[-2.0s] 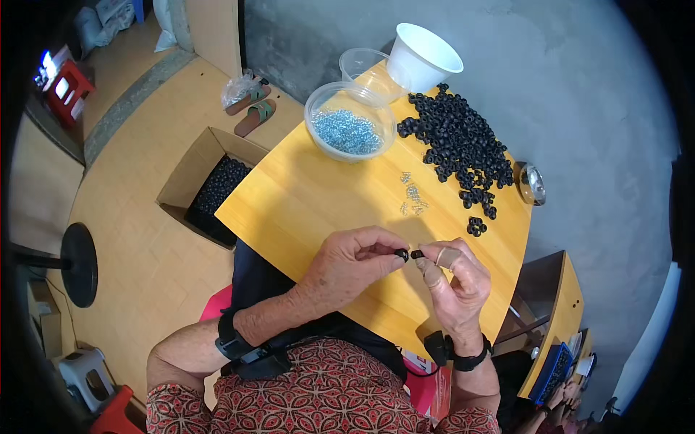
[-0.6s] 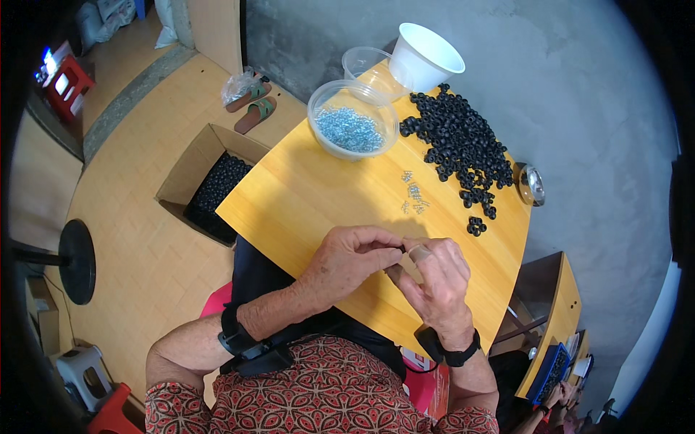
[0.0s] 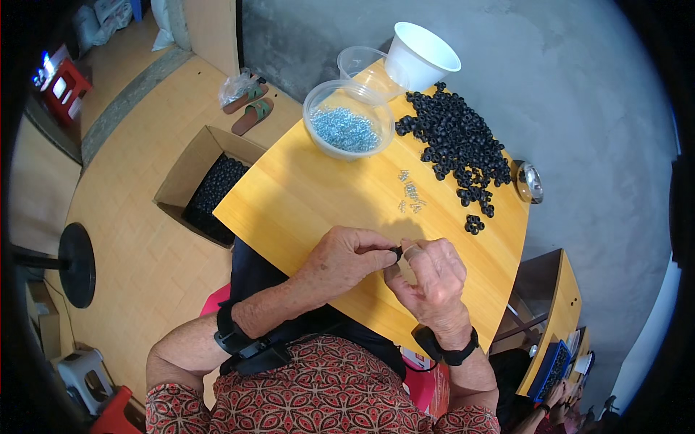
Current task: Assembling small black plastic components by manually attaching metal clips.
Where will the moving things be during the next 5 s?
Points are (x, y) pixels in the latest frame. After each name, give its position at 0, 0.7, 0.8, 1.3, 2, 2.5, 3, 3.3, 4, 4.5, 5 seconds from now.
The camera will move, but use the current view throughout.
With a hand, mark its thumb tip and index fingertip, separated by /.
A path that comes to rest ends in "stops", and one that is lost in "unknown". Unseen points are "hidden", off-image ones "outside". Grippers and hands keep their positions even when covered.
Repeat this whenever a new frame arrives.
left hand: (390, 258)/(394, 251) (385, 260)/(390, 254) (384, 259)/(391, 253) (390, 257)/(392, 254) (395, 258)/(386, 272) (391, 260)/(385, 271) (384, 249)/(388, 242) (387, 251)/(391, 243) (385, 265)/(383, 266) (387, 252)/(395, 236) (187, 137)/(182, 121)
right hand: (398, 264)/(407, 250) (390, 266)/(401, 261) (388, 265)/(398, 262) (393, 262)/(406, 259) (395, 259)/(411, 259) (393, 260)/(407, 260) (385, 260)/(396, 246) (389, 262)/(402, 250) (387, 270)/(398, 265) (390, 258)/(402, 250) (420, 239)/(423, 230)

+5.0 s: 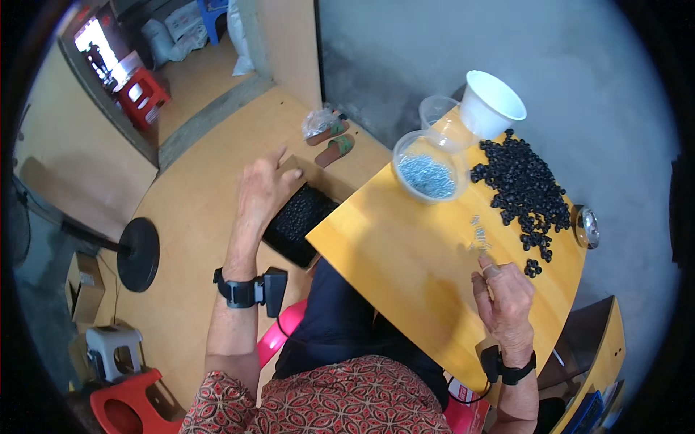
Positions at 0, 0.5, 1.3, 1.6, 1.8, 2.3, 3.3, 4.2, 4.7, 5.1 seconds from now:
round black plastic housing: hidden hidden hidden hidden hidden (455, 289) (437, 275) (436, 278) (441, 277) (442, 260)
left hand: (283, 167)/(278, 152) (445, 405)/(464, 400) (450, 325)/(450, 326) (444, 294)/(445, 302) (450, 292)/(451, 297) (455, 291)/(458, 286) (434, 280)/(438, 276) (432, 284)/(437, 275) (438, 280)/(444, 272) (437, 267)/(439, 258)
right hand: (481, 277)/(484, 269) (479, 293)/(480, 280) (550, 253)/(552, 249) (534, 253)/(538, 249) (532, 253)/(538, 250) (458, 303)/(462, 288) (487, 254)/(489, 243) (507, 225)/(509, 220) (504, 230)/(505, 223) (459, 278)/(464, 272)

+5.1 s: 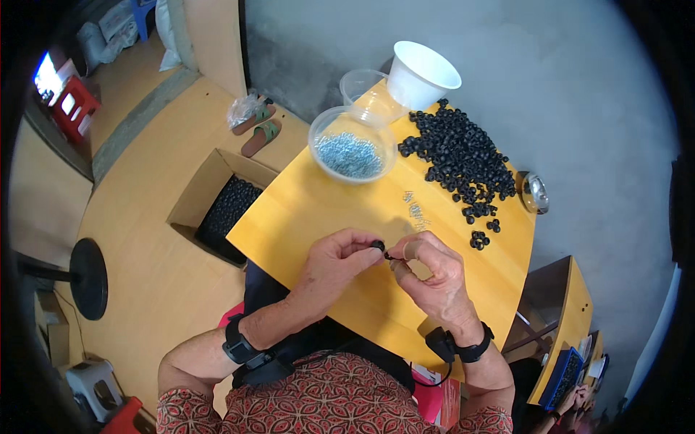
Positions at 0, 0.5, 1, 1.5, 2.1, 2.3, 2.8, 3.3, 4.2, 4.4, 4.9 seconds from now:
round black plastic housing: (377, 246) (375, 248) (371, 244) (370, 250) (382, 259) (385, 257) (387, 259) (387, 262) (380, 257) (383, 253) (389, 258)
small black plastic insert: (389, 256) (386, 258) (414, 254) (424, 256) (424, 256) (424, 256) (424, 256) (424, 256) (391, 272) (394, 265) (406, 260)
small metal spring clip: hidden hidden hidden hidden (404, 249) (394, 256) (393, 262) hidden hidden hidden hidden
left hand: (372, 254)/(374, 245) (374, 257)/(375, 245) (371, 250)/(374, 244) (369, 257)/(372, 249) (379, 265)/(384, 251) (383, 266)/(389, 252) (386, 268)/(390, 257) (385, 269)/(390, 259) (381, 266)/(383, 252) (386, 265)/(385, 248) (383, 264)/(390, 252)
right hand: (398, 265)/(402, 259) (390, 269)/(393, 257) (420, 261)/(426, 258) (434, 227)/(438, 227) (410, 257)/(415, 251) (403, 265)/(405, 259) (405, 269)/(407, 260) (437, 265)/(443, 253) (392, 276)/(394, 269) (394, 277)/(399, 266) (408, 270)/(414, 261)

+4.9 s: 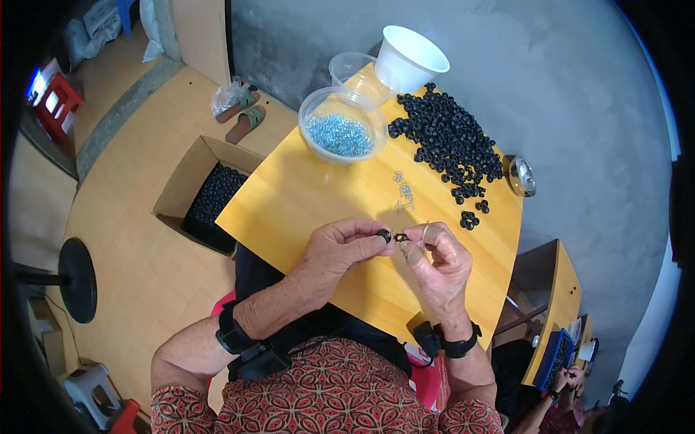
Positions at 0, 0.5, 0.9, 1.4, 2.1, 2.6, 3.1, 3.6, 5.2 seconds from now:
round black plastic housing: (383, 235) (387, 240) (384, 242) (383, 245) (386, 244) (388, 240) (395, 245) (397, 243) (383, 244)
left hand: (378, 241)/(384, 230) (384, 246)/(391, 235) (384, 249)/(390, 237) (381, 254)/(387, 244) (383, 250)/(390, 244) (386, 247)/(393, 240) (390, 251)/(396, 248) (389, 250)/(394, 243) (381, 252)/(386, 248)
right hand: (403, 247)/(409, 238) (407, 250)/(408, 240) (401, 250)/(400, 241) (396, 251)/(403, 250) (393, 258)/(394, 249) (387, 262)/(395, 247) (389, 258)/(402, 253) stops

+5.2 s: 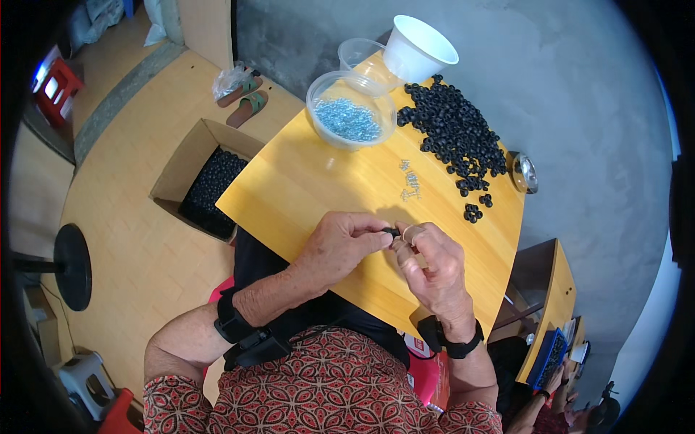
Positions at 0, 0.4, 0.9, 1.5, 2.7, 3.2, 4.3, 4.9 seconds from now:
round black plastic housing: (389, 232) (395, 233) (394, 234) (397, 239) (396, 245) (397, 242) (313, 64) hidden
left hand: (387, 240)/(391, 236) (390, 237)/(392, 237) (388, 242)/(391, 243) (391, 245)/(393, 249) (390, 251)/(392, 251) (392, 249)/(396, 249) (308, 74)/(309, 66) (374, 227)/(382, 220)
right hand: (396, 249)/(406, 241) (394, 247)/(406, 237) (389, 248)/(407, 243) (403, 252)/(410, 248) (391, 255)/(404, 257) (393, 251)/(406, 251) (429, 249)/(433, 246) (473, 183)/(473, 176)

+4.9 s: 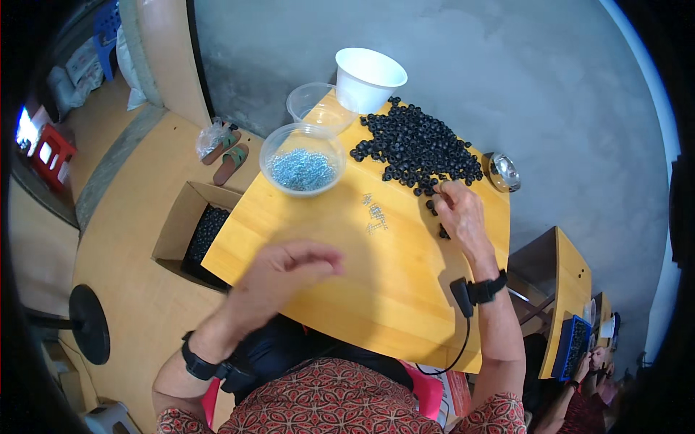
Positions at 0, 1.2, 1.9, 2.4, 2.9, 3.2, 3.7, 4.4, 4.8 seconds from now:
round black plastic housing: hidden (360, 285) (361, 276) (357, 281) (351, 277) (349, 269) (352, 270) (347, 269) (342, 266)
small metal spring clip: hidden hidden hidden hidden hidden (393, 234) (355, 270) hidden hidden
left hand: (329, 268)/(340, 260) (355, 282)/(359, 273) (356, 280)/(363, 269) (357, 287)/(362, 278) (350, 281)/(355, 271) (347, 275)/(353, 264) (349, 275)/(355, 264) (346, 275)/(351, 263) (339, 271)/(345, 260)
right hand: (441, 199)/(441, 192) (365, 295)/(366, 282) (372, 288)/(370, 276) (369, 293)/(369, 287) (388, 227)/(399, 227) (397, 239)/(404, 239) (366, 277)/(364, 269) (365, 282)/(359, 274) (419, 183)/(417, 179)

